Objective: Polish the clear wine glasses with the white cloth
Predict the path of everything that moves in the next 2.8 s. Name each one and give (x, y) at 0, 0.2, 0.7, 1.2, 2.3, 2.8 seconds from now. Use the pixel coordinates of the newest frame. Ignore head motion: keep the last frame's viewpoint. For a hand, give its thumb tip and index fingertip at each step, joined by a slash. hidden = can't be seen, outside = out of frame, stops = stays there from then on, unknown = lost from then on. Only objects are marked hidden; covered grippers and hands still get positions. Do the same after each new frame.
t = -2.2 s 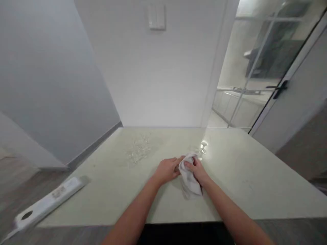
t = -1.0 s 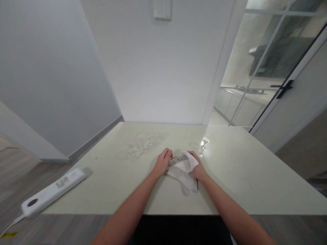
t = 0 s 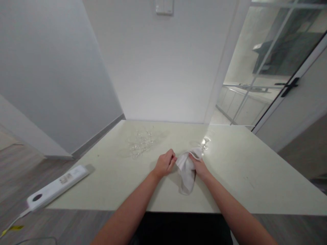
white cloth: (186, 171) (187, 170) (185, 174) (188, 175) (188, 178) (187, 178)
left hand: (176, 157)/(174, 160) (175, 153)/(174, 158) (171, 147)/(172, 155) (173, 148)/(173, 158) stops
right hand: (188, 155)/(188, 153) (188, 155)/(187, 154) (183, 165)/(187, 151) (185, 167)/(183, 159) (184, 168)/(182, 165) (184, 169)/(180, 163)

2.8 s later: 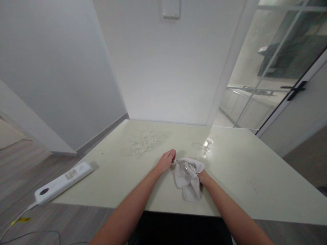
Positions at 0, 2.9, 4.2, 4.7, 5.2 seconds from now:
white cloth: (189, 179) (194, 164) (189, 182) stops
clear wine glass: (185, 166) (186, 152) (182, 160) stops
left hand: (175, 151)/(175, 159) (180, 155)/(177, 155) (184, 163)/(184, 149) (184, 167)/(187, 153) (185, 166)/(184, 156)
right hand: (186, 171)/(182, 164) (200, 154)/(187, 155) (185, 172)/(182, 167) (184, 175)/(182, 170) (184, 174)/(182, 171)

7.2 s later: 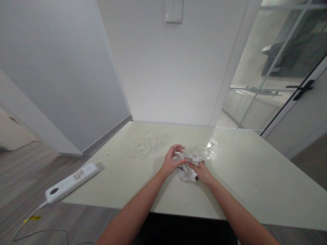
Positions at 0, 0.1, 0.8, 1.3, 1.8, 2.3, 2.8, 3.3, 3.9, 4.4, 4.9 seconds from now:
white cloth: (188, 169) (188, 170) (187, 195) (185, 196) (186, 194) (184, 192) (188, 167) (193, 159) (194, 163) (200, 167) (194, 162)
clear wine glass: (180, 154) (180, 153) (186, 154) (213, 149) (215, 148) (212, 153) stops
clear wine glass: (142, 150) (142, 150) (142, 150) (142, 150) (142, 150) (142, 150) (138, 147) (164, 153) (186, 161) stops
left hand: (187, 161)/(180, 147) (187, 161)/(180, 147) (193, 157)/(187, 144) (220, 154)/(210, 144) (221, 153)/(211, 142) (184, 150)/(178, 140) (149, 148)/(130, 145) (170, 155)/(165, 143) (190, 168)/(188, 162) (192, 165)/(188, 155) (179, 150)/(177, 156)
right hand: (188, 163)/(186, 159) (188, 163)/(187, 159) (185, 187)/(181, 179) (185, 189)/(177, 175) (185, 187)/(178, 178) (184, 185)/(181, 182) (195, 161)/(190, 163) (193, 166)/(189, 165) (188, 189)/(188, 157) (198, 156)/(195, 153) (195, 176)/(193, 152)

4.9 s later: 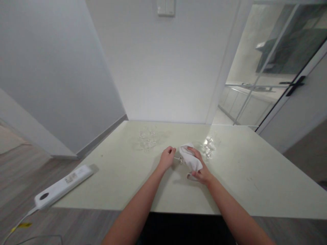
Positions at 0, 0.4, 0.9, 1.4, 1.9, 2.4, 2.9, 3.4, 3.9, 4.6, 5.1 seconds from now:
white cloth: (191, 160) (189, 162) (196, 173) (191, 162) (187, 165) (190, 164) (193, 168) (191, 168) (193, 165) (193, 175) (193, 176)
clear wine glass: (182, 160) (182, 160) (188, 162) (183, 157) (181, 157) (182, 158) (185, 162) (186, 159) (187, 157) (187, 164) (188, 166)
left hand: (175, 148)/(173, 154) (178, 150)/(176, 156) (175, 153)/(175, 158) (174, 147)/(173, 154) (174, 147)/(173, 154) (178, 148)/(180, 152) (182, 157)/(182, 158) (183, 159)/(180, 163) (182, 154)/(179, 159) (182, 155)/(178, 161) (181, 157)/(178, 163)
right hand: (191, 174)/(190, 150) (184, 166)/(184, 155) (203, 152)/(192, 156) (197, 166)/(187, 151) (187, 162)/(189, 151) (189, 161)/(193, 152) (193, 154)/(189, 157) (187, 163)/(190, 156) (196, 153)/(191, 155) (189, 167)/(189, 165) (189, 168)/(191, 168)

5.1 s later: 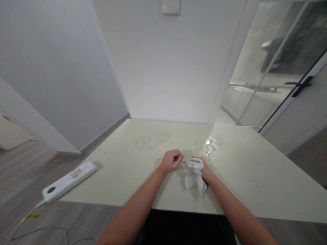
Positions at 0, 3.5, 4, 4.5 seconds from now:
white cloth: (195, 176) hidden hidden (197, 165)
clear wine glass: (190, 165) (183, 154) (186, 155) (182, 150)
left hand: (183, 156)/(180, 162) (190, 160)/(187, 149) (191, 162)/(189, 150) (188, 155)/(182, 143)

